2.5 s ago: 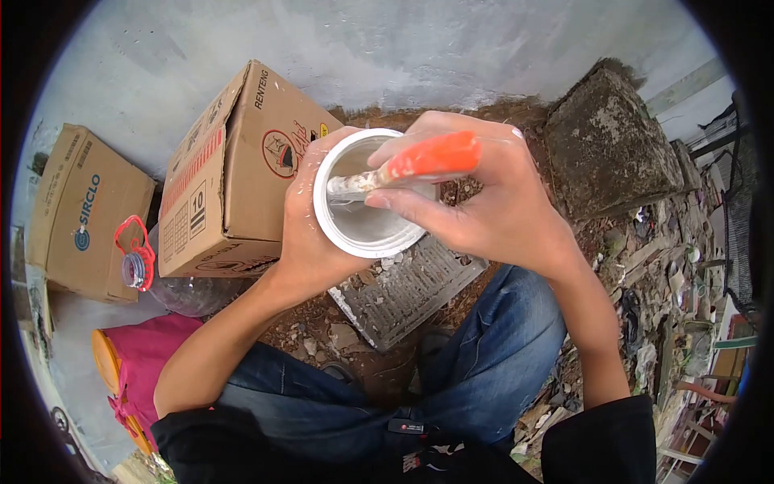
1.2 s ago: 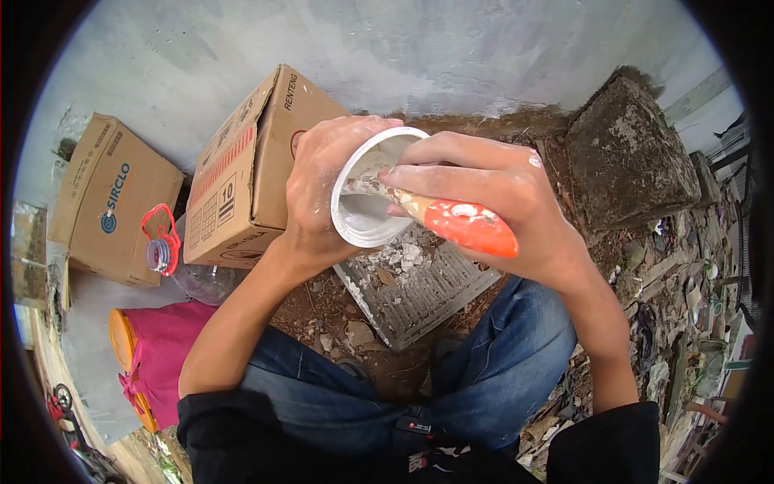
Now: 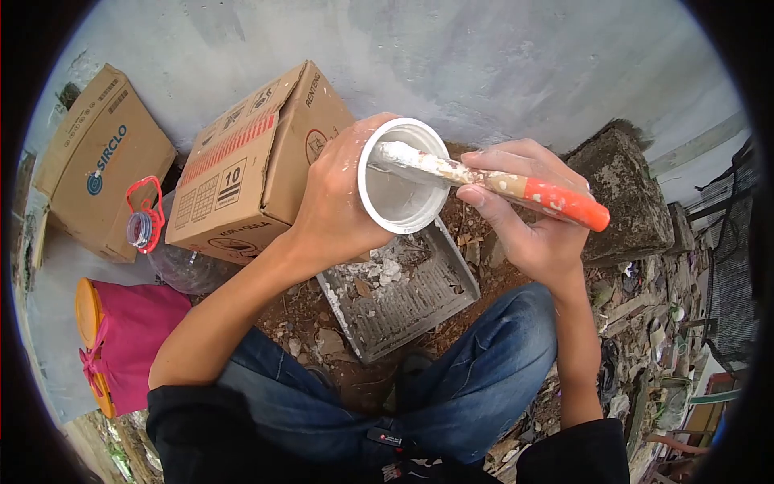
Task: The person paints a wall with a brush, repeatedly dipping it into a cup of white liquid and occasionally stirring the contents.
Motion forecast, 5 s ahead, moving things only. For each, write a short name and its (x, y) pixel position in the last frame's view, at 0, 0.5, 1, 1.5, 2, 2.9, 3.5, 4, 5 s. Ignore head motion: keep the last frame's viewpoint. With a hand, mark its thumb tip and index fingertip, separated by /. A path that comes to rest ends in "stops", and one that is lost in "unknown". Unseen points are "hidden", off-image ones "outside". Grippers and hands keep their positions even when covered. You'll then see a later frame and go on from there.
white plastic cup: (400, 179) (407, 207) (409, 209) (418, 236) (426, 253) (403, 218) (407, 236) (420, 234) (428, 243)
paintbrush with orange handle: (466, 177) (442, 204) (431, 208) (447, 231) (452, 244) (525, 163) (434, 149) (416, 129) (407, 138)
left hand: (417, 202)/(403, 120) (427, 232)/(421, 151) (429, 239)/(423, 159) (436, 264)/(431, 200) (433, 281)/(428, 227) (428, 241)/(408, 190) (427, 268)/(416, 211) (437, 271)/(429, 209) (441, 282)/(442, 217)
right hand: (463, 190)/(469, 166) (437, 224)/(441, 194) (427, 227)/(429, 197) (448, 253)/(440, 226) (446, 257)/(455, 246) (534, 171)/(545, 178) (435, 153)/(449, 150) (416, 136)/(427, 133) (409, 146)/(419, 144)

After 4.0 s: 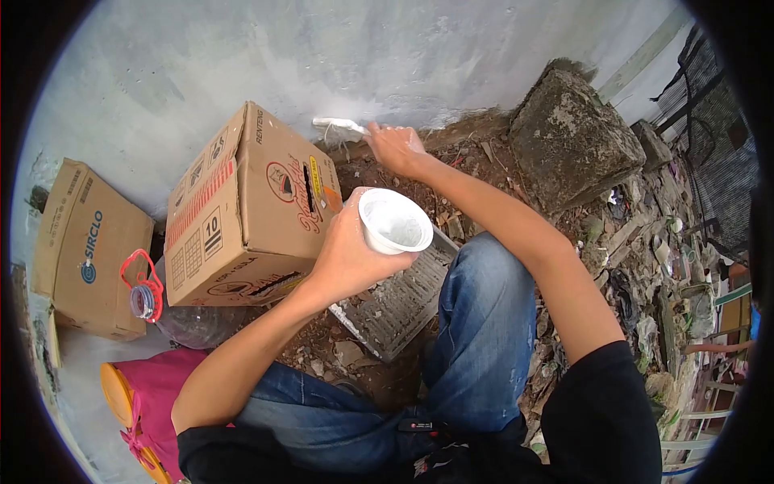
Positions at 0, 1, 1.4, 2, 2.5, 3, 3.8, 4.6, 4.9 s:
white plastic cup: (389, 226) (399, 231) (400, 234) (409, 235) (407, 239) (413, 243) (422, 242) (425, 239) (423, 246)
paintbrush with orange handle: (364, 131) (358, 142) (430, 129) (350, 134) (473, 130) (388, 118) (424, 132) (463, 146) (459, 120)
left hand: (415, 254)/(391, 201) (422, 263)/(405, 204) (423, 266)/(405, 206) (433, 268)/(417, 209) (431, 275)/(414, 212) (435, 278)/(421, 214) (444, 275)/(427, 215) (446, 273)/(430, 214) (443, 283)/(431, 216)
right hand: (366, 137)/(376, 132) (363, 149)/(371, 144) (432, 139)/(443, 142) (352, 141)/(364, 139) (470, 134)/(483, 136) (391, 125)/(403, 123) (427, 137)/(438, 135) (465, 151)/(474, 148) (462, 126)/(472, 124)

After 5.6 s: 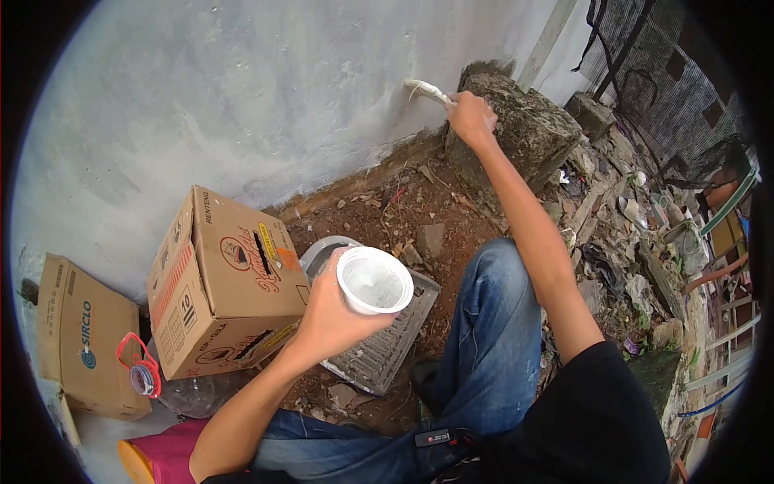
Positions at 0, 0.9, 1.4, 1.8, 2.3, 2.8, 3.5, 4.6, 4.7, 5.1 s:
white plastic cup: (370, 283) (372, 280) (369, 278) (372, 278) (374, 280) (374, 278) (373, 277) (426, 247) (423, 286) (407, 329)
paintbrush with orange handle: (446, 100) (424, 163) (449, 69) (408, 173) (412, 120) (428, 86) (413, 129) (440, 98) (468, 68) (392, 158)
left hand: (395, 313)/(373, 260) (398, 307)/(374, 256) (394, 304)/(368, 254) (396, 306)/(372, 254) (397, 307)/(374, 255) (399, 307)/(376, 254) (400, 304)/(376, 252) (452, 284)/(423, 218) (446, 325)/(417, 251) (425, 372)/(408, 295)
right hand: (449, 106)/(450, 105) (434, 172)/(420, 161) (453, 80)/(455, 69) (414, 175)/(407, 172) (419, 131)/(414, 128) (429, 102)/(428, 93) (419, 140)/(415, 130) (439, 114)/(433, 114) (470, 79)/(468, 68) (401, 163)/(392, 158)

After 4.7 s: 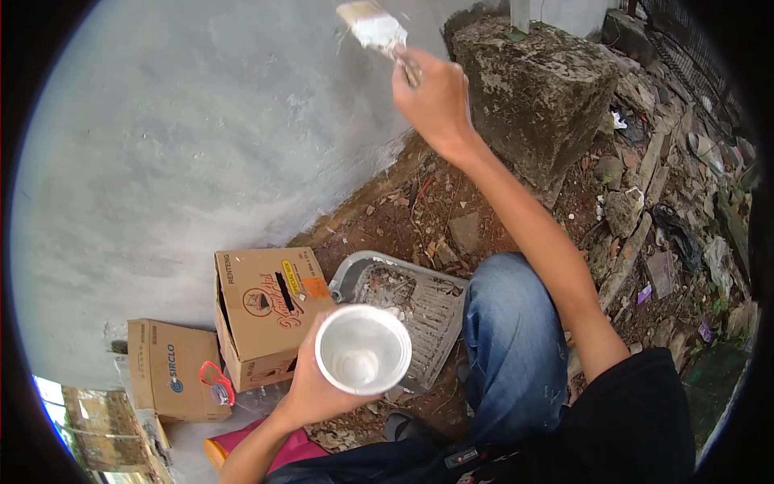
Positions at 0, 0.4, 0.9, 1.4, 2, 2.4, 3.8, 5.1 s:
white plastic cup: (362, 351) (366, 379) (338, 378) (350, 379) (361, 379) (367, 372) (360, 378) (363, 362)
paintbrush with orange handle: (395, 51) (383, 168) (387, 174) (361, 130) (377, 190) (344, 143) (353, 131) (377, 187)
left hand: (388, 386)/(359, 315) (384, 416)/(368, 347) (361, 413)/(337, 353) (366, 407)/(347, 355) (369, 401)/(361, 362) (373, 406)/(363, 356) (376, 406)/(363, 357) (381, 390)/(364, 341)
right hand: (403, 64)/(399, 49) (393, 172)/(385, 166) (394, 182)/(391, 174) (367, 145)/(367, 134) (392, 197)/(386, 191) (359, 151)/(356, 146) (359, 142)/(359, 130) (381, 200)/(381, 185)

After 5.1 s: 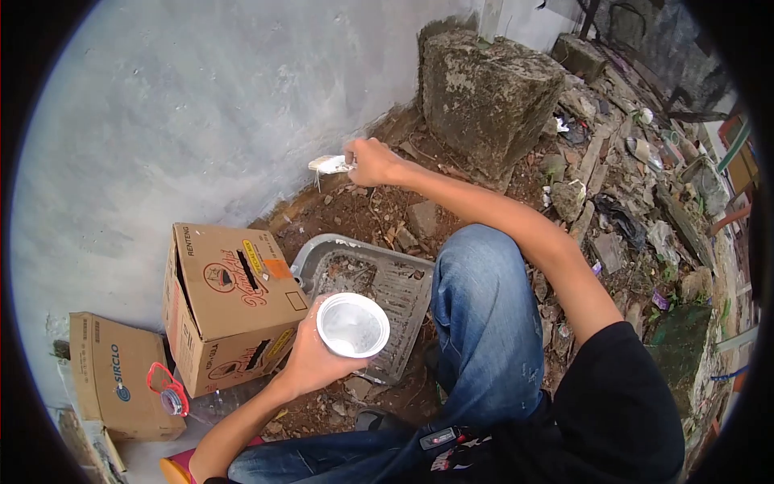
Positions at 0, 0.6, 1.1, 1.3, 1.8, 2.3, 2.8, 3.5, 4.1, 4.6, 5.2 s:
white plastic cup: (351, 327) (340, 308) (314, 319) (324, 323) (310, 317) (289, 312) (297, 312) (293, 315) (303, 312) (294, 316) (281, 319)
paintbrush with orange handle: (350, 163) (315, 181) (295, 213) (297, 202) (258, 180) (251, 208) (252, 151) (301, 116) (253, 194) (286, 210) (259, 158)
left hand: (374, 357)/(350, 304) (353, 334)/(339, 284) (331, 348)/(313, 288) (342, 354)/(319, 289) (335, 353)/(305, 280) (316, 351)/(284, 275) (324, 349)/(289, 272) (318, 355)/(288, 274) (330, 350)/(298, 268) (322, 358)/(287, 276) (305, 358)/(275, 276)
right hand: (354, 175)/(353, 162) (331, 188)/(333, 186) (294, 223)/(311, 225) (293, 209)/(313, 214) (258, 195)/(270, 190) (249, 217)/(263, 214) (256, 162)/(263, 150) (298, 141)/(308, 113) (264, 212)/(257, 184) (298, 229)/(288, 205) (274, 180)/(259, 155)

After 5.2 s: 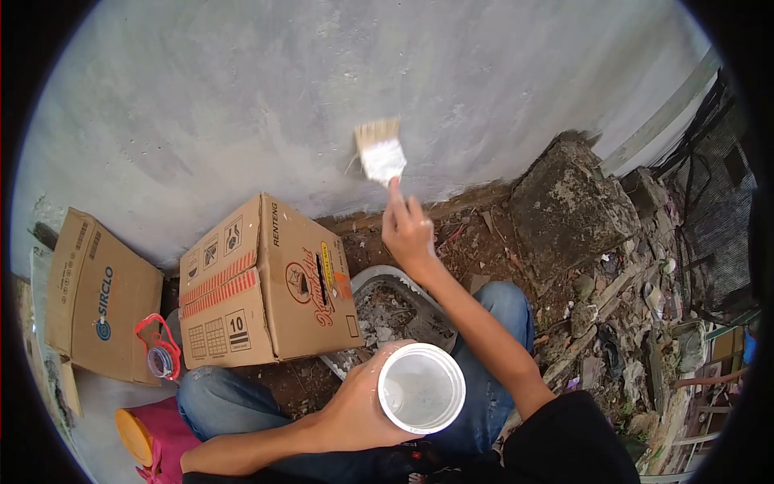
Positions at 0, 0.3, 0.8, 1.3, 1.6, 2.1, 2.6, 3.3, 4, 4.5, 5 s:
white plastic cup: (418, 388) (418, 385) (425, 394) (426, 395) (424, 390) (415, 385) (424, 389) (396, 364) (394, 361) (378, 341) (371, 331)
paintbrush with orange handle: (391, 179) (371, 251) (425, 197) (397, 214) (370, 247) (374, 250) (373, 258) (368, 246) (363, 248) (372, 243) (370, 249)
left hand: (434, 426)/(422, 347) (434, 423)/(425, 343) (438, 435)/(431, 350) (438, 433)/(430, 349) (437, 432)/(428, 346) (429, 426)/(416, 342) (437, 431)/(424, 347) (416, 406)/(396, 324) (415, 399)/(396, 321) (394, 363)/(375, 293) (389, 351)/(367, 288)
right hand: (392, 207)/(396, 178) (378, 268)/(374, 245) (426, 223)/(435, 191) (395, 238)/(404, 218) (369, 259)/(376, 242) (374, 256)/(373, 250) (376, 265)/(367, 258) (375, 247)/(361, 244) (369, 250)/(358, 248) (369, 252)/(367, 248) (367, 258)/(367, 251)

